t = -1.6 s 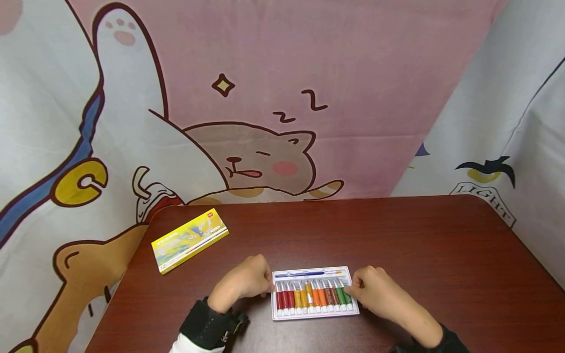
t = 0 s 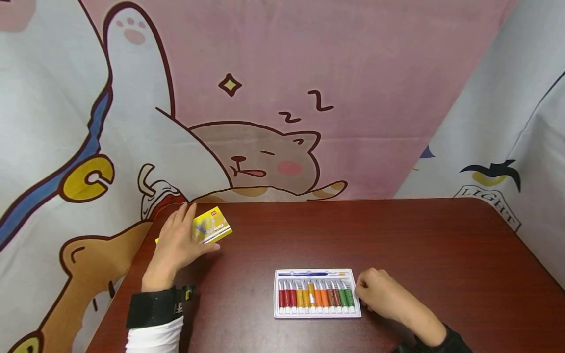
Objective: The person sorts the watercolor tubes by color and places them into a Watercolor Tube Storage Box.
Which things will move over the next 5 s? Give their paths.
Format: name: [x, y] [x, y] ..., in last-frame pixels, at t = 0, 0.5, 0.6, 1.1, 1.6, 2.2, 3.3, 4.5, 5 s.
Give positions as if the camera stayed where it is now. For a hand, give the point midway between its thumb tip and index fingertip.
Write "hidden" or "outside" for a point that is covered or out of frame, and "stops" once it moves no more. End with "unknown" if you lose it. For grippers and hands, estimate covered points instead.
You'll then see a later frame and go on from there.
white tray of watercolor tubes: [315, 294] [315, 294] [315, 294] [317, 294] [322, 293] [326, 292] [352, 268] [351, 262] [350, 262]
yellow watercolor box sleeve: [197, 237] [194, 239] [193, 239] [196, 239] [199, 241] [202, 243] [236, 253] [272, 262] [276, 262]
left hand: [203, 228] [182, 246] [182, 247] [181, 252] [177, 241] [169, 253] [207, 253] [241, 261] [243, 259]
right hand: [362, 297] [360, 298] [361, 298] [361, 297] [365, 296] [368, 292] [394, 274] [391, 267] [389, 265]

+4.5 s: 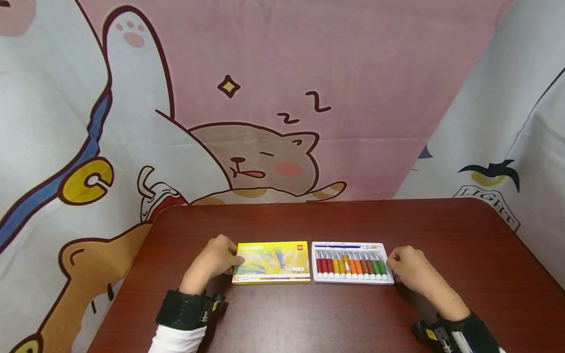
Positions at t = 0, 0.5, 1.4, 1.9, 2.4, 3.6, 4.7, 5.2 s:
yellow watercolor box sleeve: [272, 263] [275, 263] [277, 262] [280, 262] [282, 263] [291, 265] [300, 268] [305, 270]
left hand: [240, 262] [242, 260] [243, 258] [245, 257] [247, 258] [256, 261] [263, 262] [268, 265]
right hand: [391, 268] [389, 265] [388, 264] [386, 263] [383, 264] [375, 266] [363, 270] [357, 271]

